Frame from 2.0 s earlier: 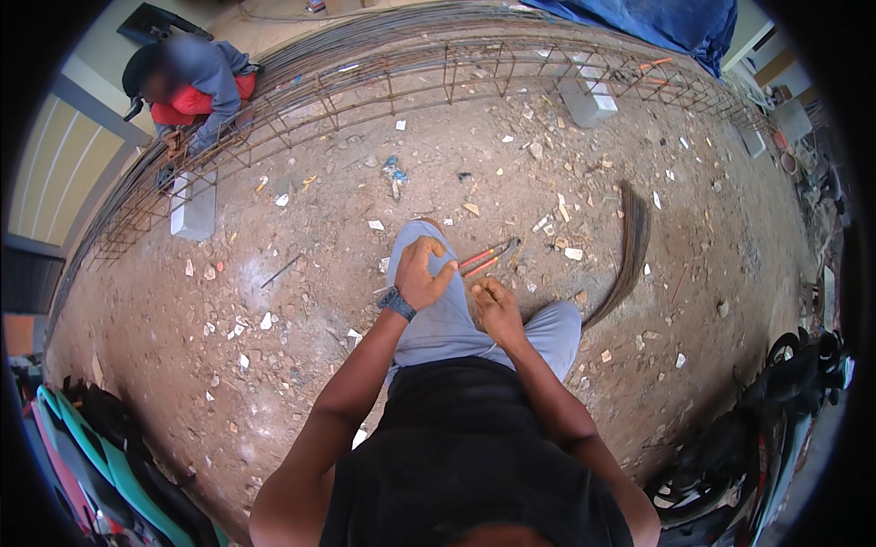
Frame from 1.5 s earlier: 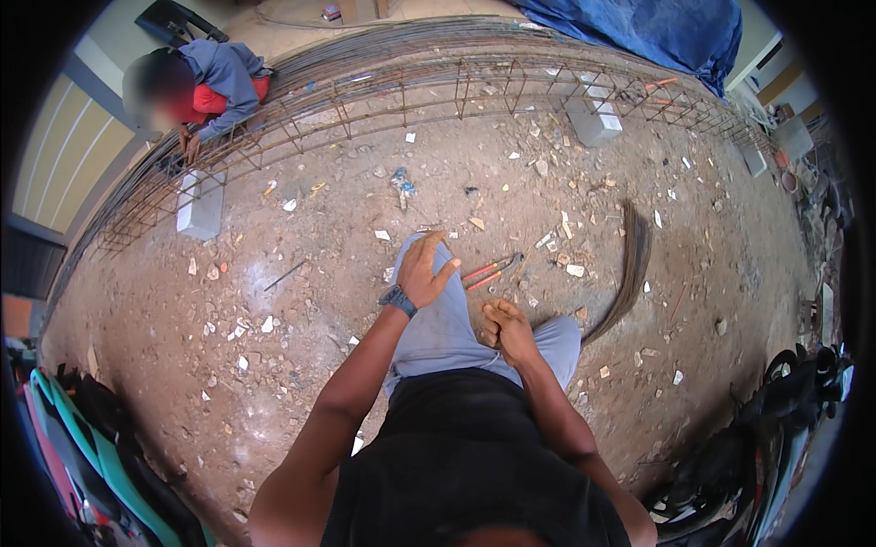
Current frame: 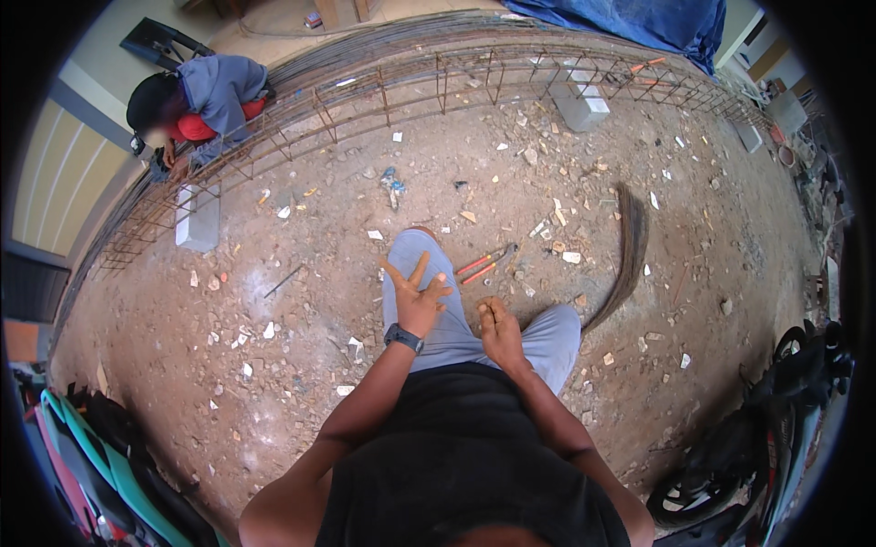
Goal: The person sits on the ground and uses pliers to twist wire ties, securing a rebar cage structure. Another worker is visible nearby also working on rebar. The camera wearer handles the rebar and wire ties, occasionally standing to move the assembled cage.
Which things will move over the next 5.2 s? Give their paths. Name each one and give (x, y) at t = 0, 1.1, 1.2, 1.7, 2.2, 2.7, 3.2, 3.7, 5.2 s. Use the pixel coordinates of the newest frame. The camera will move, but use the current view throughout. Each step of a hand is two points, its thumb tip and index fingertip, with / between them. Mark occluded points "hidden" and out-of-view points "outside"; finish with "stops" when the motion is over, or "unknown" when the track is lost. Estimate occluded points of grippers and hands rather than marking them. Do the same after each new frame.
thin metal tie wire: hidden (503, 290) (497, 312) (493, 309) (495, 307) (518, 275) (475, 301) (474, 289) (415, 283)
left hand: (445, 276)/(389, 260) (483, 273)/(477, 266) (488, 278)/(482, 272) (482, 271)/(477, 262) (483, 254)/(476, 253) (470, 217)/(467, 219) (445, 226)/(439, 227) (406, 226)/(401, 227) (291, 253)/(289, 255)
right hand: (485, 309)/(481, 307) (508, 310)/(507, 315) (499, 327)/(501, 331) (506, 340)/(506, 347) (518, 343)/(514, 351) (564, 317)/(560, 319) (534, 362)/(529, 369) (557, 352)/(554, 362) (547, 308)/(554, 314)

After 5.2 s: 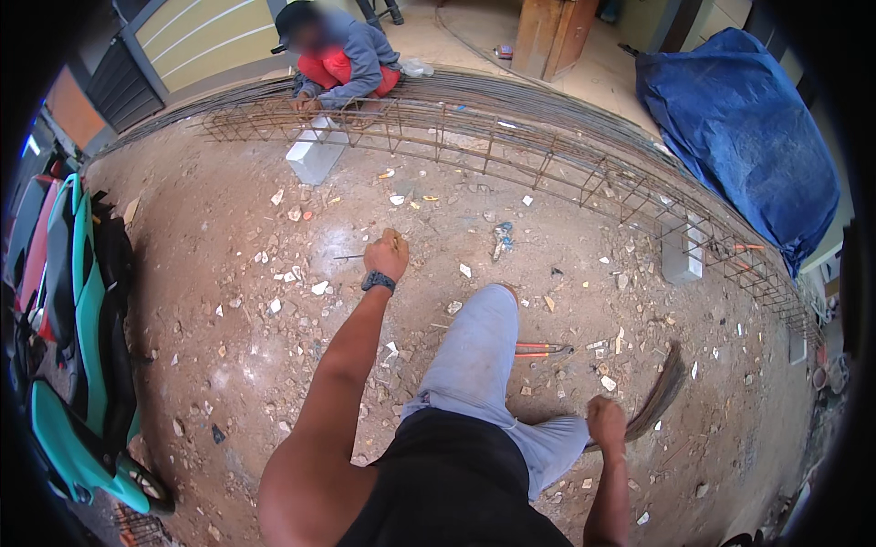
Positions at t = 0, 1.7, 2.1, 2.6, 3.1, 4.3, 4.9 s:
thin metal tie wire: (493, 332) (519, 324) (521, 331) (497, 274) (499, 296) (562, 323) (534, 303)
left hand: (399, 238)/(396, 238) (438, 202)/(429, 208) (468, 201)/(456, 207) (483, 221)/(470, 227) (487, 227)/(485, 231) (522, 290)/(521, 291) (469, 226)/(467, 231)
right hand: (581, 413)/(582, 420) (614, 430)/(609, 437) (599, 429)/(608, 418) (514, 327)/(517, 326) (532, 338)/(535, 342) (621, 372)/(615, 369) (602, 389)/(597, 398)

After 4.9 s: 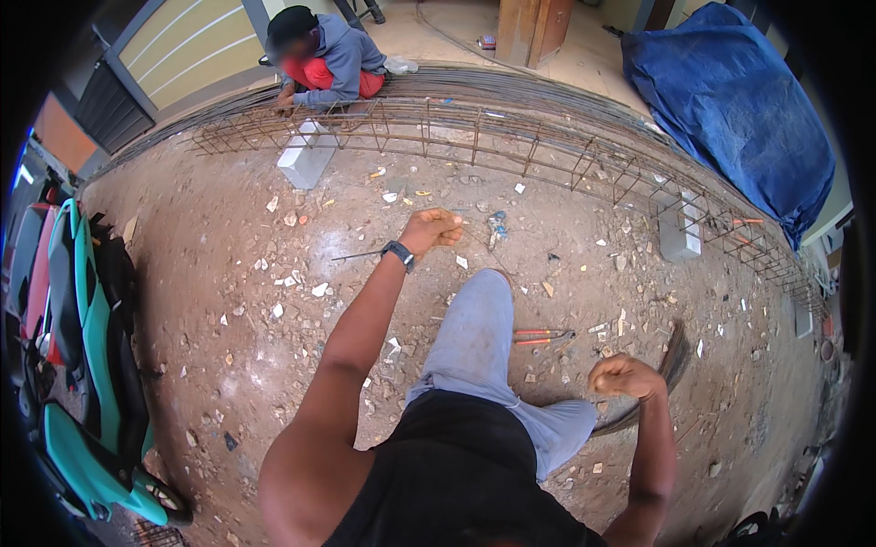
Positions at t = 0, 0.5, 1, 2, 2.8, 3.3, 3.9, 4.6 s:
thin metal tie wire: (527, 290) (515, 285) (514, 296) (557, 343) (559, 339) (581, 329) (596, 342) (608, 339)
left hand: (458, 219)/(457, 223) (433, 216)/(442, 230) (426, 210)/(435, 235) (520, 216)/(512, 239) (585, 235)/(585, 240) (623, 223)/(621, 227) (627, 255)/(631, 255) (629, 307)/(634, 299)
right hand: (602, 372)/(598, 381) (620, 361)/(611, 372) (614, 385)/(606, 390) (588, 434)/(581, 438) (534, 429)/(529, 426) (537, 420)/(524, 420) (550, 445)/(538, 445) (543, 449)/(543, 439)

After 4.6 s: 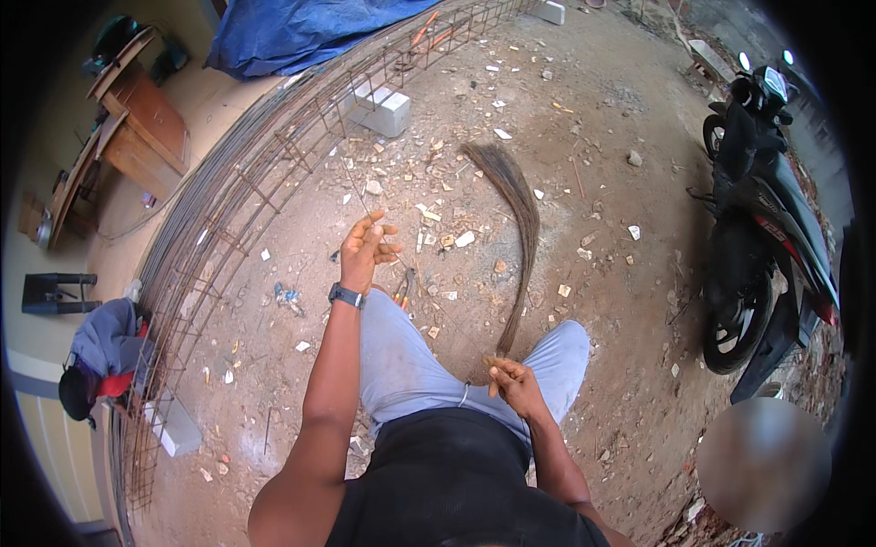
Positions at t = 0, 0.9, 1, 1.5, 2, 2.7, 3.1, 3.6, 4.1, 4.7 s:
thin metal tie wire: (404, 263) (428, 277) (424, 282) (408, 262) (417, 272) (433, 309) (453, 319) (467, 319) stops
left hand: (380, 228)/(381, 215) (390, 222)/(403, 225) (391, 224)/(404, 226) (375, 212)/(382, 208) (444, 278)/(456, 289) (387, 269)/(403, 271) (449, 292)/(451, 277) (461, 300)/(458, 285) (462, 308)/(462, 293) (440, 279)/(447, 276)
right hand: (491, 368)/(484, 361) (495, 379)/(487, 371) (497, 381)/(488, 373) (501, 381)/(494, 374) (478, 357)/(471, 351) (478, 359)/(475, 354) (475, 360)/(472, 361) (492, 367)/(490, 362) (487, 378)/(486, 373) (494, 387)/(494, 386)

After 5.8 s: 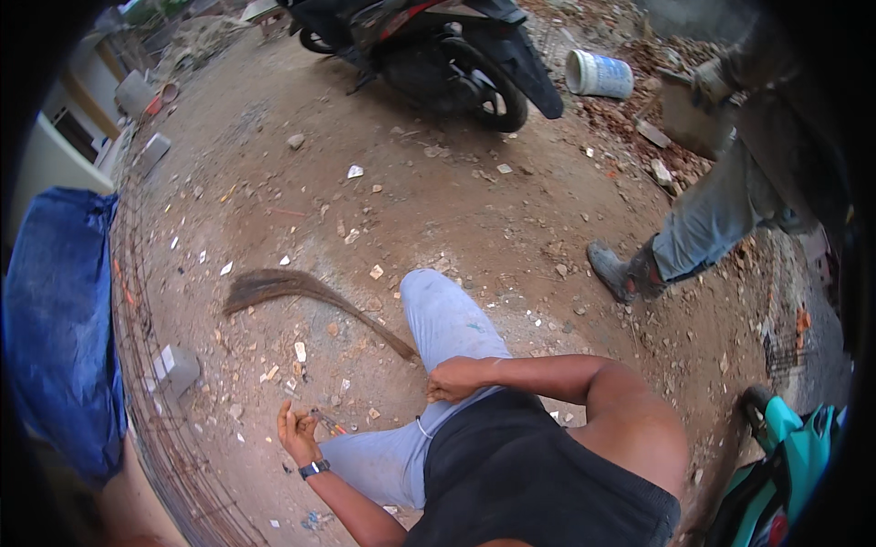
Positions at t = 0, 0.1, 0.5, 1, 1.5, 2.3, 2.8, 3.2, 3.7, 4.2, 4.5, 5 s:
thin metal tie wire: (349, 410) (343, 406) (350, 380) (353, 376) (351, 397) (349, 409) (341, 420) (294, 411) (308, 441) (305, 443) (308, 427) (330, 429)
left hand: (287, 412)/(285, 402) (278, 417)/(274, 405) (286, 386)/(280, 371) (293, 380)/(290, 364) (291, 395)/(287, 382) (296, 415)/(290, 407) (297, 418)/(294, 406) (299, 410)/(297, 399) (293, 443)/(295, 439) (289, 449)/(289, 443) (283, 445)/(282, 437) (287, 466)/(289, 458)
right hand: (435, 399)/(436, 398) (426, 396)/(431, 400) (436, 392)/(432, 391) (434, 389)/(432, 391) (432, 406)/(440, 408) (429, 398)/(438, 395) (425, 401)/(427, 394) (362, 406)/(365, 407) (422, 381)/(422, 379) (414, 377)/(417, 373) (397, 386)/(405, 388) (412, 358)/(416, 354)

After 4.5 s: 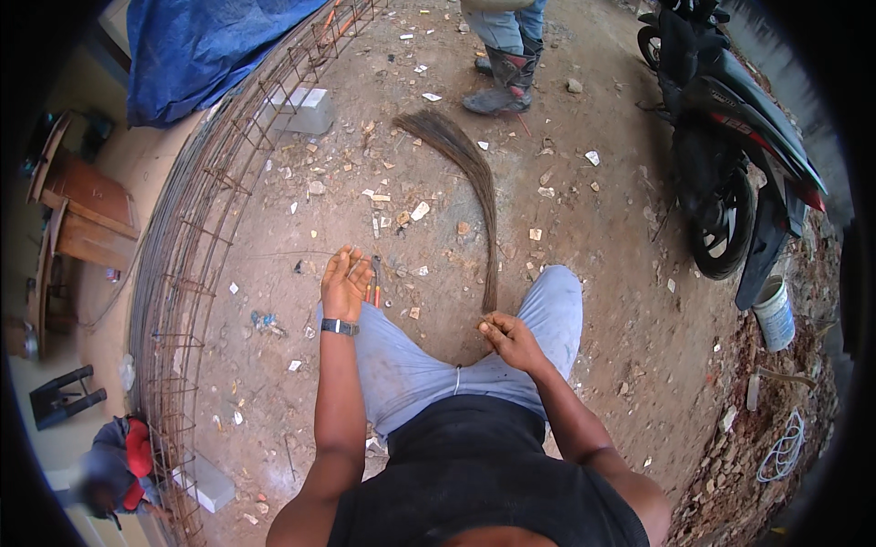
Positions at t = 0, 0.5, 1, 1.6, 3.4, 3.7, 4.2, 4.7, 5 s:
thin metal tie wire: (383, 269) (392, 289) (367, 299) (400, 293) (387, 342) (399, 346) (379, 270) (378, 240) (399, 290)
left hand: (345, 256)/(350, 249) (322, 271)/(329, 267) (312, 288)/(319, 284) (397, 297)/(394, 287) (381, 364)/(378, 367) (390, 360)/(386, 362) (306, 288)/(301, 289) (307, 259)/(303, 248) (370, 280)/(357, 265)
right hand: (483, 327)/(483, 334) (511, 322)/(512, 323) (473, 323)/(473, 323) (457, 324)/(457, 323) (433, 330)/(435, 330) (434, 341)/(435, 339) (489, 280)/(489, 276) (491, 264)/(491, 261) (442, 305)/(446, 303)

